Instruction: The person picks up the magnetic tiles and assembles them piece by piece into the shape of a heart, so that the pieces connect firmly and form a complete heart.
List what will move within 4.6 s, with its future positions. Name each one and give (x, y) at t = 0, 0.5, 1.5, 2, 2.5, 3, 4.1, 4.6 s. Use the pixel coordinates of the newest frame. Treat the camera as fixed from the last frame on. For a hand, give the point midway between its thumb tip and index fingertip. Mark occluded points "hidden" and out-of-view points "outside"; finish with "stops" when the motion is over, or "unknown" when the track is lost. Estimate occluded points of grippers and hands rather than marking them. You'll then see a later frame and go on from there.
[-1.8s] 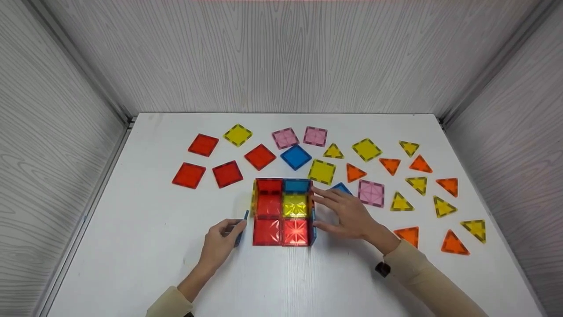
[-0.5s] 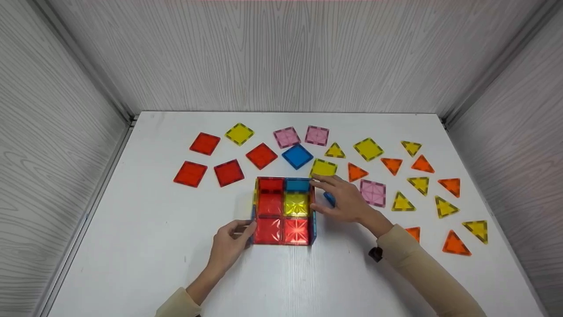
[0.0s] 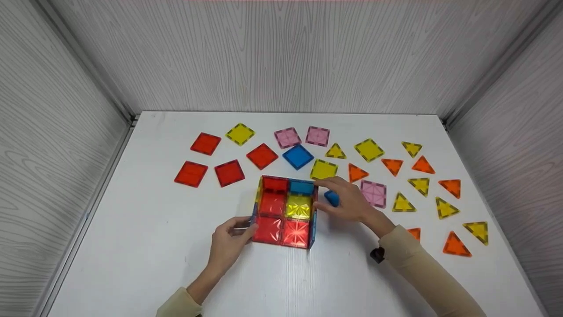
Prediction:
blue square tile: (253, 221) (254, 205) (268, 184) stops
red square tile: (229, 173) (229, 173) (229, 173) (229, 173) (231, 171) (231, 171) (225, 181) (239, 196)
left hand: (252, 218) (246, 202) (256, 174) (250, 172) (231, 168) (236, 168) (228, 174) (240, 181)
right hand: (309, 190) (317, 204) (310, 228) (309, 226) (307, 220) stops

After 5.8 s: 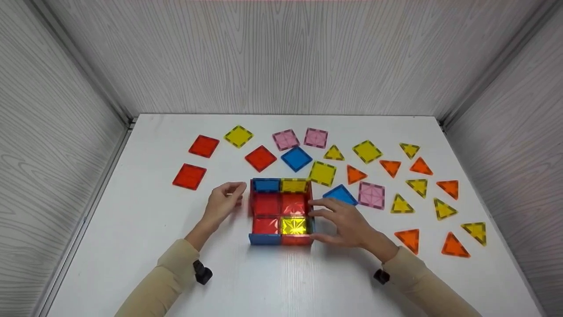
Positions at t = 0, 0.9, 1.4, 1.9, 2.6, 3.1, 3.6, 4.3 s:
red square tile: (189, 176) (190, 175) (193, 175) (196, 176) (221, 195) (241, 222) (249, 226) (249, 225)
left hand: (242, 180) (192, 168) (195, 169) (199, 171) (221, 190) (243, 208) (249, 208) (251, 196)

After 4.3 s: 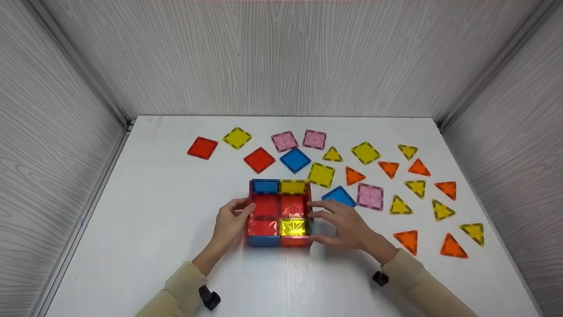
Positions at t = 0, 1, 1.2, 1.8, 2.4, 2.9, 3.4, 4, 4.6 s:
red square tile: (202, 148) (202, 148) (202, 148) (205, 147) (206, 146) (207, 149) (213, 155) (224, 158) (251, 173)
left hand: (250, 198) (231, 176) (219, 164) (203, 147) (204, 144) (204, 149) (210, 154) (222, 158) (248, 173)

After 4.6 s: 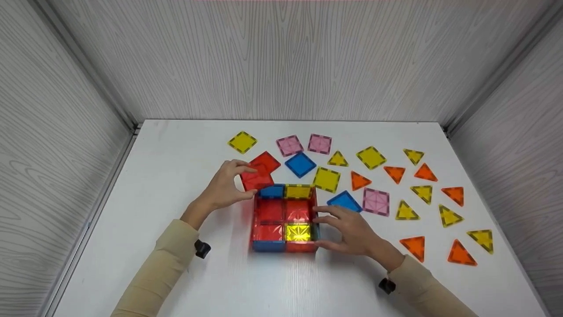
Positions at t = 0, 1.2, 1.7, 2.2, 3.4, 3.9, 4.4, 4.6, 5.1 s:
red square tile: (257, 178) (270, 197) stops
red square tile: (266, 163) (266, 163) (266, 163) (266, 163) (266, 164) (265, 164) (263, 158) (268, 159) (295, 178)
left hand: (254, 177) (266, 197) (263, 186) (249, 162) (262, 163) (260, 164) (259, 160) (266, 161) (290, 180)

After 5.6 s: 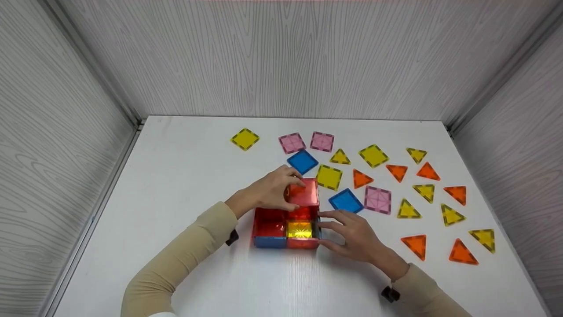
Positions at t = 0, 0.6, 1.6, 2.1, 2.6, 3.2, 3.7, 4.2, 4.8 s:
left hand: (298, 194) (296, 196) (286, 192) (257, 161) (241, 149) (240, 141) (241, 144) (238, 153) (244, 148)
right hand: (314, 230) (314, 230) (305, 193) stops

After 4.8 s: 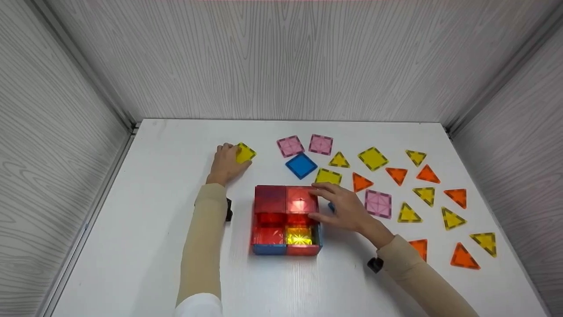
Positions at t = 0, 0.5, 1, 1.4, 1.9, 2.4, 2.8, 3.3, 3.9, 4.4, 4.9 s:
multicolored magnetic tile box: (287, 219) (287, 219) (287, 219) (287, 219) (287, 219) (287, 219) (287, 219) (287, 219) (287, 219) (287, 220) (268, 217)
red square tile: (271, 198) (271, 198) (271, 198) (271, 198) (271, 198) (271, 198) (271, 198) (271, 198) (271, 198) (272, 199) (254, 197)
red square tile: (302, 199) (302, 199) (302, 199) (302, 199) (302, 199) (302, 199) (302, 199) (302, 199) (302, 199) (303, 200) (284, 196)
yellow square tile: (243, 153) (238, 157) (238, 165) (241, 172) (248, 189) (267, 212) (270, 228) (270, 229) (270, 229) (270, 229) (251, 225)
left hand: (242, 151) (236, 156) (237, 165) (240, 172) (248, 190) (267, 214) (271, 230) (271, 231) (270, 198) (269, 198) (252, 195)

